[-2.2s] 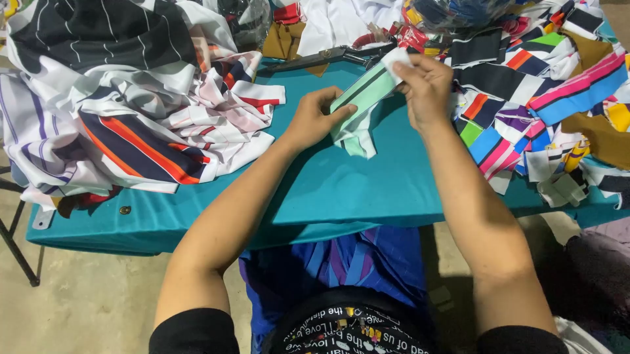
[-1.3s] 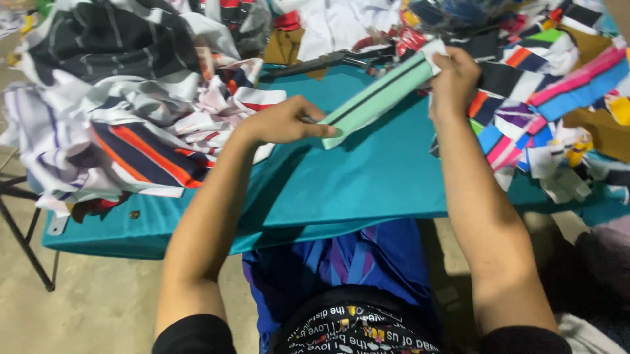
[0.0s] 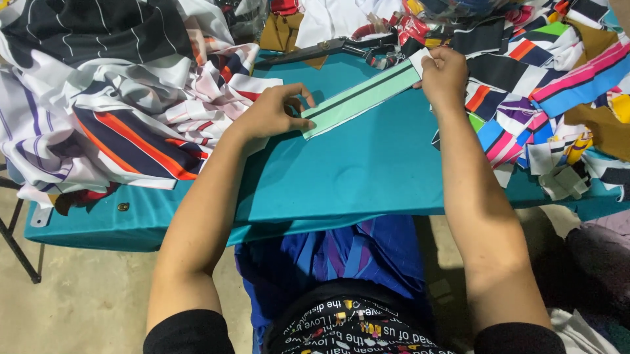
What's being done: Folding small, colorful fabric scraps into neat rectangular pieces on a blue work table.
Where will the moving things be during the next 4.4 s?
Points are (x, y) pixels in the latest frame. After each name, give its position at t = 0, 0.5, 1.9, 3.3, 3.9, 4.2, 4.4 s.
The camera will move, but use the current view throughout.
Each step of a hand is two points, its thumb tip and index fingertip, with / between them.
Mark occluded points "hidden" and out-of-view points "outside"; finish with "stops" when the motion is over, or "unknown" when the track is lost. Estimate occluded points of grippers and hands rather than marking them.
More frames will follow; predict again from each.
mint green fabric strip with black stripe: (363, 96) (364, 97) (332, 115) (336, 112) (332, 113) (334, 109) (336, 102)
left hand: (314, 127)/(313, 109) (291, 117)/(311, 112) (300, 115)/(309, 108) (299, 120)/(306, 121) (309, 123)/(312, 105) (310, 126)/(312, 112) (310, 118)/(313, 111)
right hand: (425, 57)/(421, 59) (428, 56)/(427, 54) (352, 103)/(347, 83) (357, 79)/(355, 72) (348, 94)/(351, 93) (351, 86)/(353, 86) (356, 76)/(358, 75)

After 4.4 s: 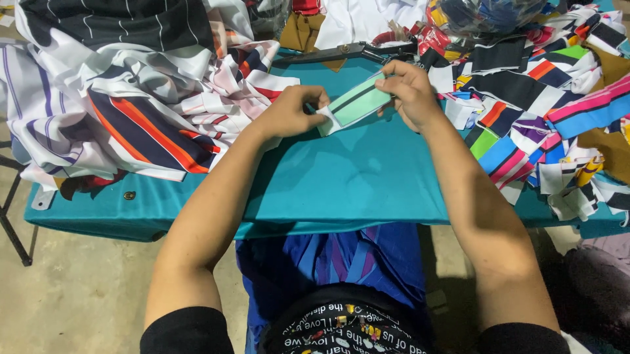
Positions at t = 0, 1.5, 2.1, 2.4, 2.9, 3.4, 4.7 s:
mint green fabric strip with black stripe: (354, 104) (352, 101) (344, 111) (343, 104) (340, 94) (342, 91) (349, 93)
left hand: (327, 118)/(331, 111) (326, 114)/(334, 99) (329, 115)/(344, 101) (338, 106)/(342, 96) (323, 89)/(324, 88) (319, 88)/(319, 82) (322, 102)/(310, 82)
right hand: (376, 80)/(378, 80) (328, 121)/(336, 128) (347, 109)/(345, 106) (347, 103)/(345, 102) (354, 95)/(357, 87) (359, 91)/(360, 87) (369, 86)/(374, 88)

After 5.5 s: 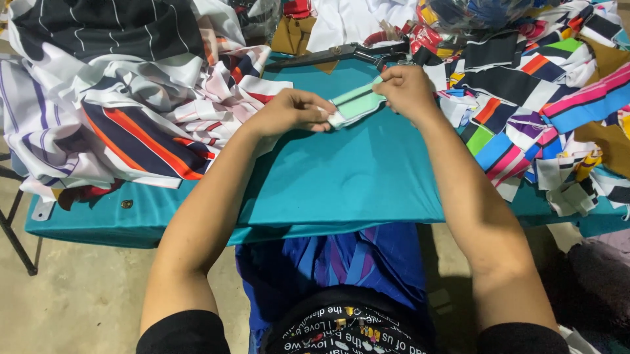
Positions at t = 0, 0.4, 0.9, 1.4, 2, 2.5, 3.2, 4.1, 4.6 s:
mint green fabric strip with black stripe: (355, 104) (354, 114) (343, 122) (344, 125) (333, 106) (327, 117) (348, 110) (338, 99) (334, 121)
left hand: (327, 117)/(336, 111) (334, 115)/(330, 116) (325, 95)/(327, 80) (336, 124)/(337, 107) (332, 109)/(335, 104) (326, 116)/(333, 99) (342, 110)/(339, 105) (330, 97)/(330, 93) (338, 111)/(337, 109)
right hand: (374, 86)/(377, 88) (371, 92)/(376, 89) (350, 102)/(346, 96) (351, 110)/(357, 107) (358, 83)/(350, 91) (341, 109)/(333, 104) (346, 94)/(344, 92) (350, 93)/(348, 92) (344, 116)/(342, 108)

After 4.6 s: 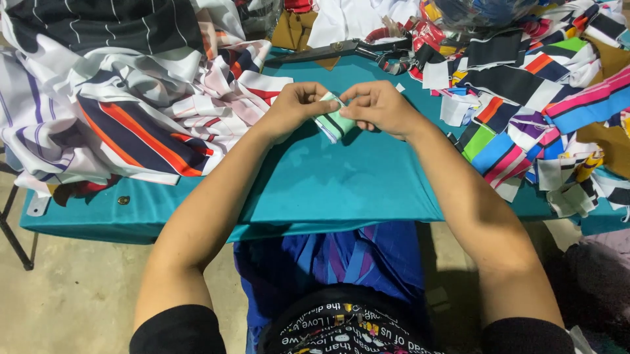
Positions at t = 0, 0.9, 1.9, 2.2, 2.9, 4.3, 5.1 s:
mint green fabric strip with black stripe: (335, 118) (339, 94) (339, 96) (339, 95) (339, 102) (347, 111) (348, 111)
left hand: (339, 107)/(338, 105) (340, 98)/(338, 96) (323, 77)/(329, 74) (338, 98)/(337, 94) (335, 103)/(339, 98) (341, 112)/(344, 109) (345, 111)/(345, 108)
right hand: (344, 113)/(343, 104) (345, 95)/(347, 93) (349, 93)/(346, 87) (348, 92)/(343, 83) (359, 106)/(356, 95) (405, 105)/(392, 108) (407, 87)/(406, 65)

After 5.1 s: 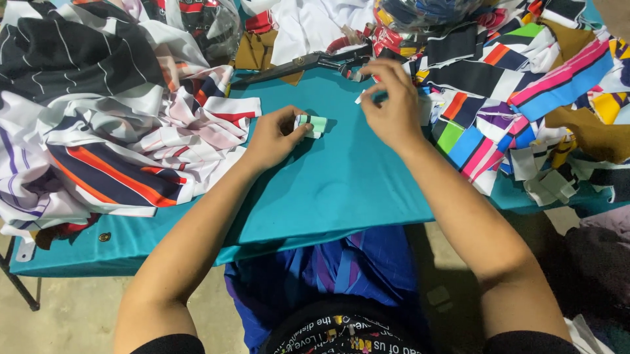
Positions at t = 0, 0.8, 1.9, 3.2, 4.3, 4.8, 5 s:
left hand: (310, 126)/(310, 122) (315, 120)/(316, 117) (417, 75)/(415, 63) (358, 149)/(381, 130) (364, 178)/(359, 184) (372, 161)/(356, 164) (370, 147)/(358, 141)
right hand: (366, 95)/(360, 75) (361, 109)/(352, 95) (358, 112)/(348, 94) (342, 102)/(338, 99) (339, 215)/(359, 206) (369, 217)/(366, 182) (447, 211)/(420, 198)

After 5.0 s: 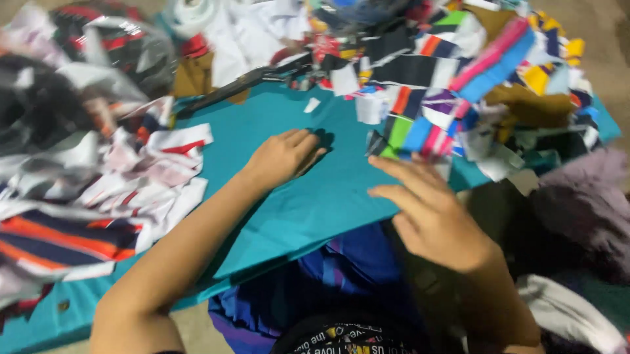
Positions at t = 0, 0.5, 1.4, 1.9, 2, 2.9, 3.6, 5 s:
small white fabric scrap: (345, 80) (345, 80) (345, 80) (345, 80) (345, 80) (345, 80) (345, 80) (331, 86)
left hand: (324, 153)/(310, 148) (413, 182)/(420, 176) (462, 280)/(430, 226) (446, 158)/(439, 158) (441, 160)/(436, 162) (443, 145)/(456, 135) (421, 52)/(426, 46) (330, 81)/(325, 96)
right hand: (402, 205)/(374, 198) (437, 147)/(460, 104) (427, 195)/(396, 156) (459, 144)/(465, 117) (463, 141)/(473, 116) (456, 148)/(460, 126) (416, 156)/(412, 137) (426, 147)/(427, 137)

